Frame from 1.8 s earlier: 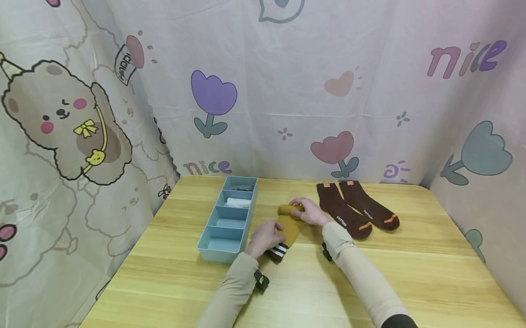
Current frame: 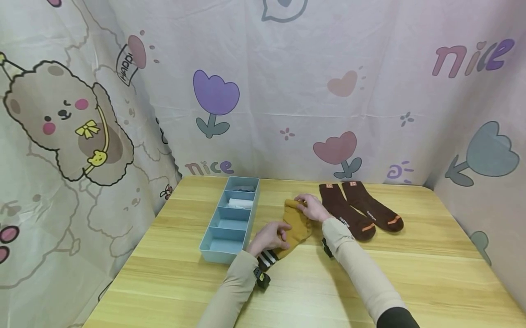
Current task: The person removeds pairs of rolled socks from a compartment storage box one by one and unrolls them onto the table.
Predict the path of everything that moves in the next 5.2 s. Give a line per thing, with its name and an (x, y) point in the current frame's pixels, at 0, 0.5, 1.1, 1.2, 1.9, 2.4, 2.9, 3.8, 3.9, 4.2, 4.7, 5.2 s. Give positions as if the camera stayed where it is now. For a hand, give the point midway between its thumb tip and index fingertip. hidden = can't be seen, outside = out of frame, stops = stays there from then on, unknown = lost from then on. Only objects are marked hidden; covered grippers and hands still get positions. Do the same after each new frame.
mustard sock with striped cuff: (294, 230) (295, 229) (296, 230) (296, 230) (296, 229) (296, 230) (296, 230) (292, 221) (292, 220) (293, 219) (298, 220) (293, 221)
left hand: (286, 241) (286, 242) (286, 243) (286, 243) (285, 244) (286, 243) (285, 244) (273, 230) (273, 227) (278, 216) (285, 215) (280, 213)
right hand: (291, 204) (293, 201) (295, 200) (297, 200) (296, 198) (292, 205) (295, 207) (306, 216) (307, 218) (311, 225) (314, 236) (308, 240)

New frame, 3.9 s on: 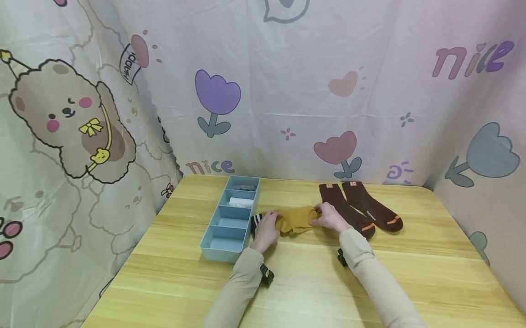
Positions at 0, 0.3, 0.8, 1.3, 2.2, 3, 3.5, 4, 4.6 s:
mustard sock with striped cuff: (292, 220) (294, 218) (298, 219) (293, 220) (287, 217) (285, 215) (286, 214) (295, 207) (309, 210)
left hand: (274, 226) (279, 215) (285, 214) (280, 212) (272, 202) (267, 203) (268, 199) (281, 192) (295, 200)
right hand: (308, 218) (311, 224) (314, 235) (308, 239) (297, 236) (293, 236) (292, 235) (304, 223) (322, 226)

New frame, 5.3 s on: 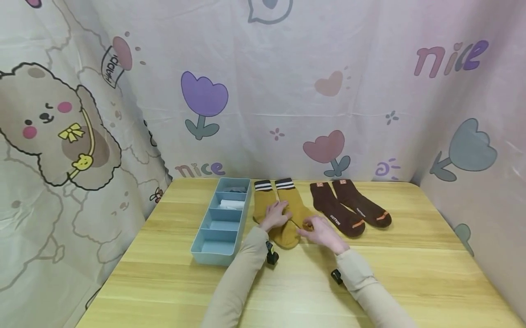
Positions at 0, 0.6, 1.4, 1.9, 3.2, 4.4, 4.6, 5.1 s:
blue compartment storage box: (223, 221) (223, 221) (223, 221) (223, 221) (223, 221) (221, 234) stops
white ankle sock: (232, 204) (232, 204) (232, 204) (232, 204) (232, 204) (232, 204) (232, 204) (222, 218)
left hand: (285, 209) (287, 208) (282, 200) (278, 195) (201, 215) (198, 232) stops
right hand: (296, 230) (298, 232) (297, 226) (298, 218) (289, 217) (233, 211) (224, 212) (213, 219)

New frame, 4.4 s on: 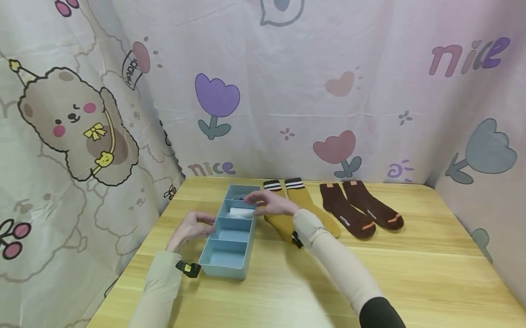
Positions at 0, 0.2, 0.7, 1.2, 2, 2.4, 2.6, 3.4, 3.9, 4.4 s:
white ankle sock: (241, 213) (241, 213) (232, 213) (234, 214) (232, 213) (231, 207) (236, 208) (296, 255) (314, 272) (316, 276)
white ankle sock: hidden hidden hidden hidden hidden (230, 210) (236, 211) (295, 258) (313, 275) (316, 279)
left hand: (209, 229) (209, 230) (208, 230) (209, 230) (207, 230) (203, 230) (202, 230) (278, 262) (297, 275) (300, 282)
right hand: (243, 209) (234, 210) (223, 216) (224, 219) (225, 218) (225, 209) (231, 210) (290, 256) (308, 274) (318, 276)

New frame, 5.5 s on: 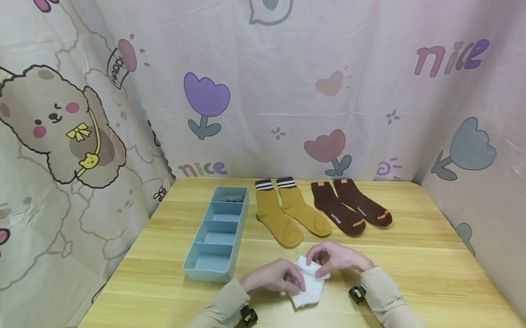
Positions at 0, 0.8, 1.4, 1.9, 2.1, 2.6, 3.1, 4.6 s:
white ankle sock: (309, 282) (310, 280) (311, 280) (311, 281) (312, 280) (313, 276) (314, 275) (341, 274)
white ankle sock: (309, 283) (310, 282) (311, 282) (311, 282) (312, 281) (313, 278) (314, 277) (339, 278)
left hand: (296, 297) (296, 299) (296, 298) (293, 300) (293, 300) (293, 299) (292, 297) (310, 259)
right hand: (308, 274) (308, 268) (306, 263) (306, 268) (309, 265) (318, 257) (321, 256) (364, 276)

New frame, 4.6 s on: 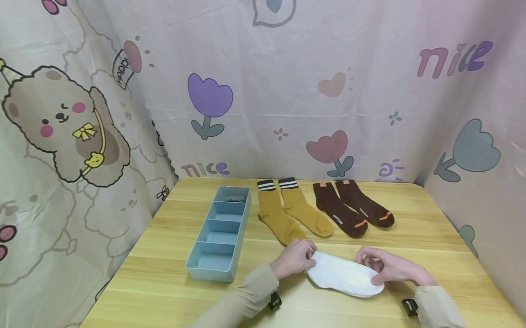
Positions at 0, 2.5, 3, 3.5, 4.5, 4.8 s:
white ankle sock: (343, 274) (398, 255) (408, 256) (420, 260) stops
white ankle sock: (341, 278) (380, 271) stops
left hand: (312, 260) (359, 238) (370, 246) (358, 245) (282, 203) (246, 201)
right hand: (365, 277) (429, 272) unknown

